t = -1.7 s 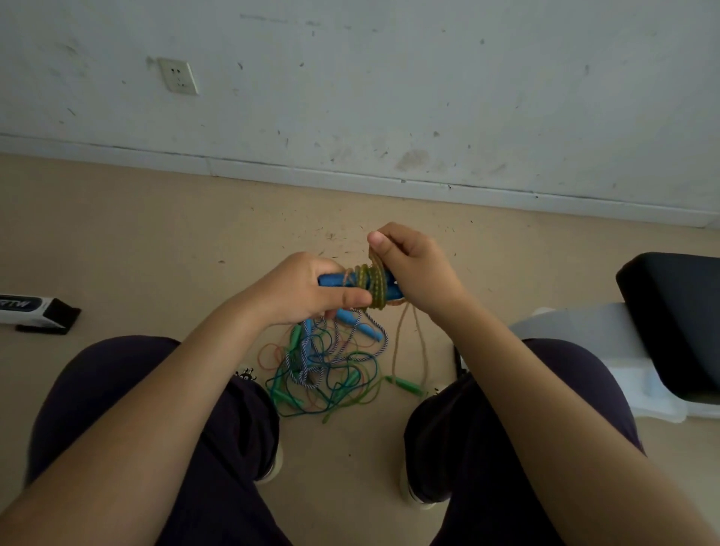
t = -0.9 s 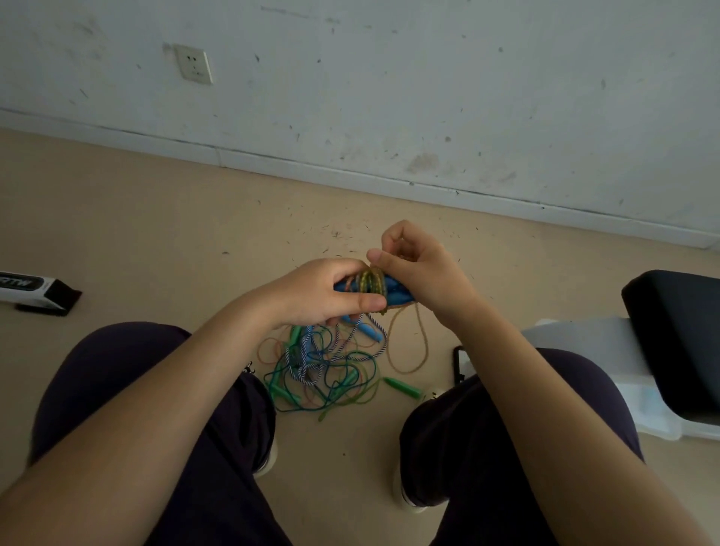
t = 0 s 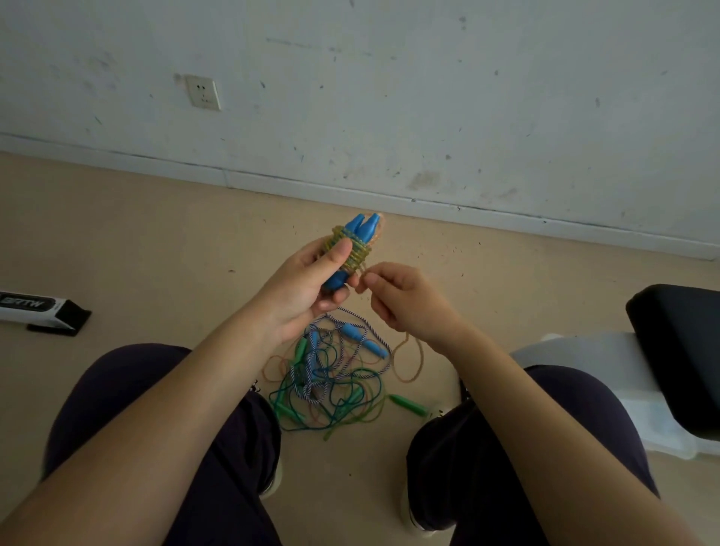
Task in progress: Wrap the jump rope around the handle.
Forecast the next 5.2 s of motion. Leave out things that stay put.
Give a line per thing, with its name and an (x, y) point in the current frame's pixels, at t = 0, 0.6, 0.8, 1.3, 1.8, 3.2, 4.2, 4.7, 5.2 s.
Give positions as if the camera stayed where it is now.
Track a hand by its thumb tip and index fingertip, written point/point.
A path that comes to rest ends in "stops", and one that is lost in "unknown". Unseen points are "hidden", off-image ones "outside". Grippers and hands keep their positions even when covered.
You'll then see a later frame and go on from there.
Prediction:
yellow jump rope with blue handles: (349, 249) (329, 241) (341, 262) (372, 307) (374, 307) (342, 262) (343, 264) (348, 269) (352, 272)
left hand: (348, 242)/(360, 252) (337, 252)/(332, 241) (349, 283)/(343, 254) (386, 332)/(387, 295) (393, 303)/(387, 274) (363, 267)/(351, 258) (361, 252)/(355, 254) (359, 254)/(363, 259) (361, 254)/(367, 265)
right hand: (368, 276)/(360, 293) (372, 276)/(372, 293) (392, 265)/(392, 280) (377, 273)/(374, 287) (372, 268)/(388, 287) (383, 258)/(409, 278) (392, 256)/(394, 252) (396, 253)/(395, 246) (384, 258)/(385, 252)

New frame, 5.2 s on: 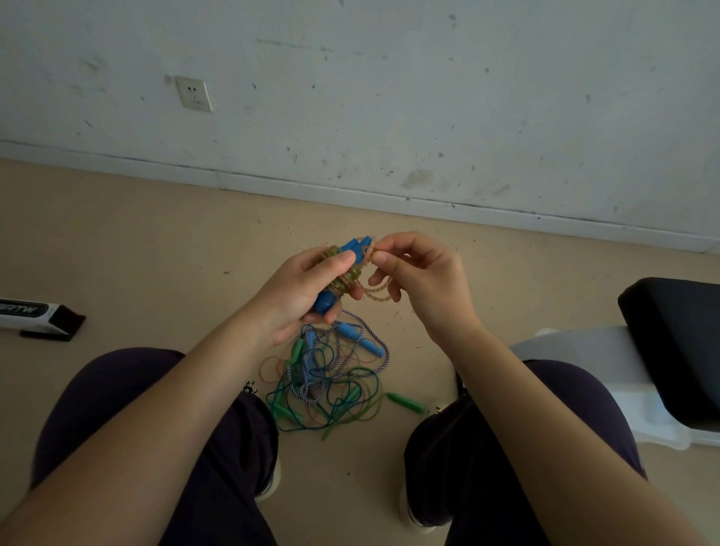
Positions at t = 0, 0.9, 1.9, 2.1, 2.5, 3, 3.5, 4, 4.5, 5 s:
yellow jump rope with blue handles: (343, 271) (339, 283) (329, 278) (325, 280) (328, 285) (326, 283) (324, 265) (338, 287) (314, 246) (314, 246)
left hand: (352, 253)/(359, 264) (365, 274)/(355, 274) (349, 277)/(340, 265) (346, 281)/(330, 281) (353, 278)/(334, 278) (348, 276)/(339, 258) (339, 258)/(327, 254) (351, 282)/(337, 282) (327, 306)/(312, 308) (325, 320)/(324, 331)
right hand: (375, 257)/(376, 251) (366, 278)/(364, 252) (409, 246)/(406, 248) (394, 254)/(397, 251) (368, 268)/(378, 271) (377, 264)/(381, 270) (382, 236)/(388, 239) (368, 278)/(374, 285) (350, 308)/(369, 301) (344, 319)/(347, 331)

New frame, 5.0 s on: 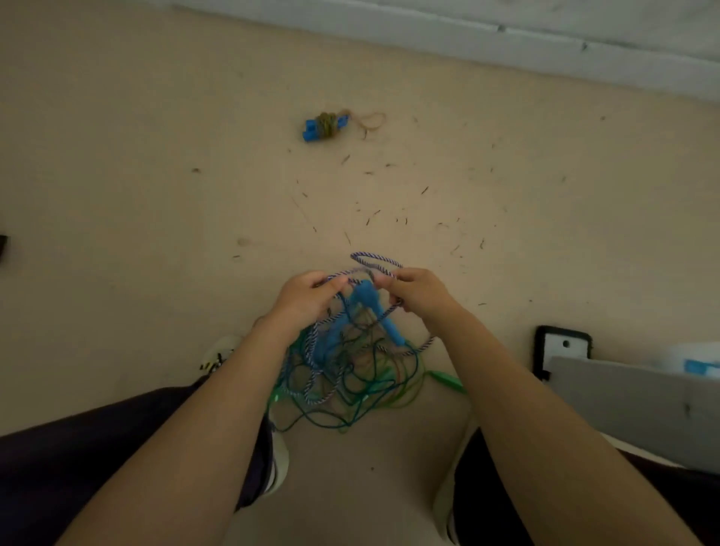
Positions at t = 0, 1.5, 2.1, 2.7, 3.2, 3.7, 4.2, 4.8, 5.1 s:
purple striped jump rope with blue handles: (354, 313) hidden hidden hidden hidden hidden hidden outside outside
tangled jump ropes with green handles: (351, 381) outside outside outside outside outside outside outside outside

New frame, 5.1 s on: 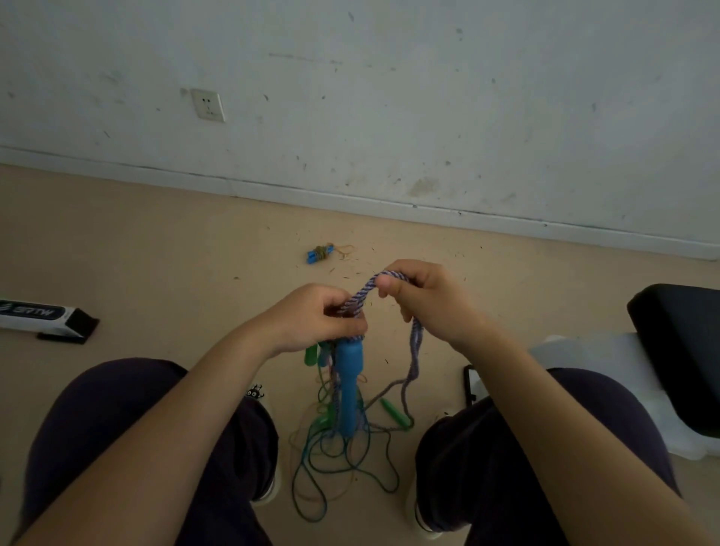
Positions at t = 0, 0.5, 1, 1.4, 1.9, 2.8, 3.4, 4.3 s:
purple striped jump rope with blue handles: (354, 343) (356, 317) (363, 312) (360, 312) (365, 314) (357, 320) (331, 340) (370, 321)
left hand: (366, 322)/(363, 323) (350, 284)/(352, 289) (355, 281)/(360, 281) (358, 286)/(358, 282) (346, 288)/(356, 282) (346, 284)/(344, 281) (364, 281)/(356, 317) (361, 326)/(355, 320)
right hand: (377, 275)/(382, 293) (364, 292)/(366, 285) (353, 314)/(365, 296) (357, 307)/(375, 297) (364, 304)/(356, 281) (361, 321)/(369, 308) (356, 313)/(353, 292) (384, 278)/(395, 297)

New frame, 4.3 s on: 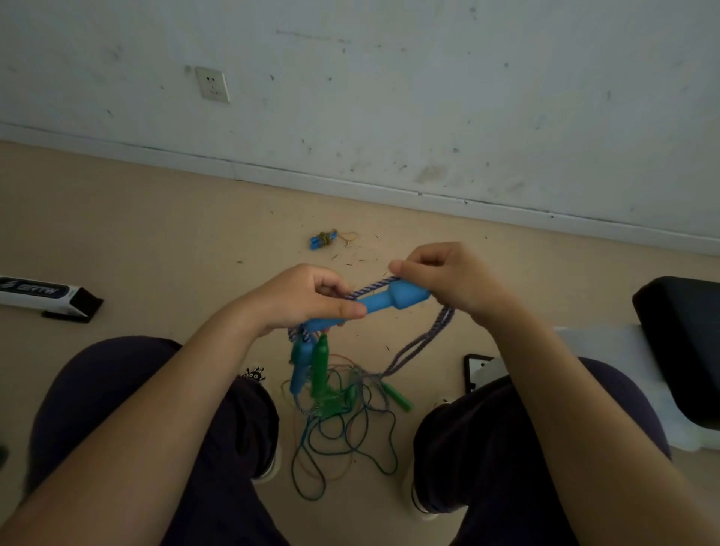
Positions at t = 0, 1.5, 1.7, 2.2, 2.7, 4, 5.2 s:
purple striped jump rope with blue handles: (375, 304) (364, 325) (352, 318) (334, 293) (324, 302) (316, 300) (309, 292)
tangled jump ropes with green handles: (335, 405) (351, 405) (347, 403) (339, 403) (335, 420) stops
left hand: (366, 309)/(359, 304) (364, 275)/(369, 297) (374, 270)/(377, 287) (354, 302)/(340, 286) (366, 289)/(348, 297) (361, 286)/(359, 292) (353, 275)/(347, 280)
right hand: (389, 262)/(400, 281) (372, 287)/(376, 280) (375, 275)/(387, 276) (459, 213)/(450, 234) (376, 260)/(372, 243) (363, 297)/(363, 284) (380, 272)/(382, 258)

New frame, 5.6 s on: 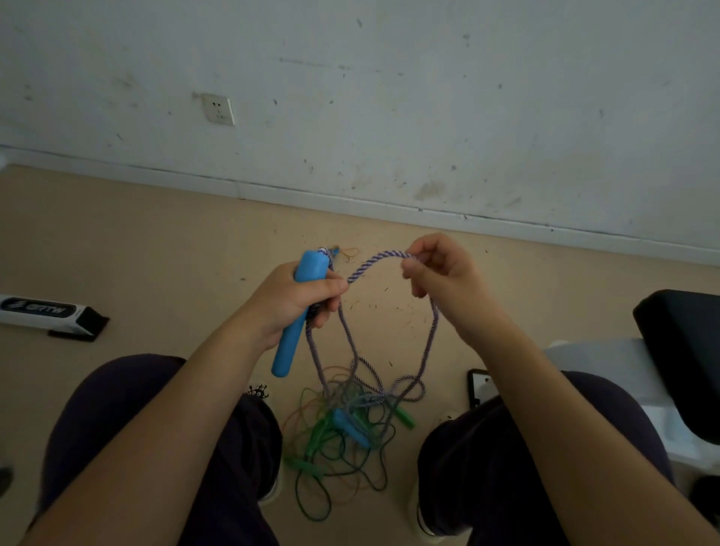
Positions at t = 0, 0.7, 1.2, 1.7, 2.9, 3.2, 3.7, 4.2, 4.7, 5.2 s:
purple striped jump rope with blue handles: (312, 305) (317, 312) (317, 311) (315, 313) (336, 328) (340, 331) (341, 341) (366, 311) (320, 250) (352, 313)
left hand: (346, 285)/(341, 290) (360, 294)/(356, 298) (361, 293)/(358, 297) (359, 291)/(356, 295) (368, 296)/(371, 287) (375, 321)/(378, 304) (376, 337)/(384, 317) (370, 333)/(365, 338) (326, 256)/(328, 264) (357, 344)/(343, 327)
right hand: (405, 264)/(408, 257) (362, 303)/(366, 292) (360, 304)/(364, 294) (364, 295)/(372, 287) (392, 266)/(387, 275) (391, 262)/(387, 262) (357, 290)/(364, 304) (399, 250)/(407, 277) (396, 267)/(407, 266) (367, 305)/(367, 302)

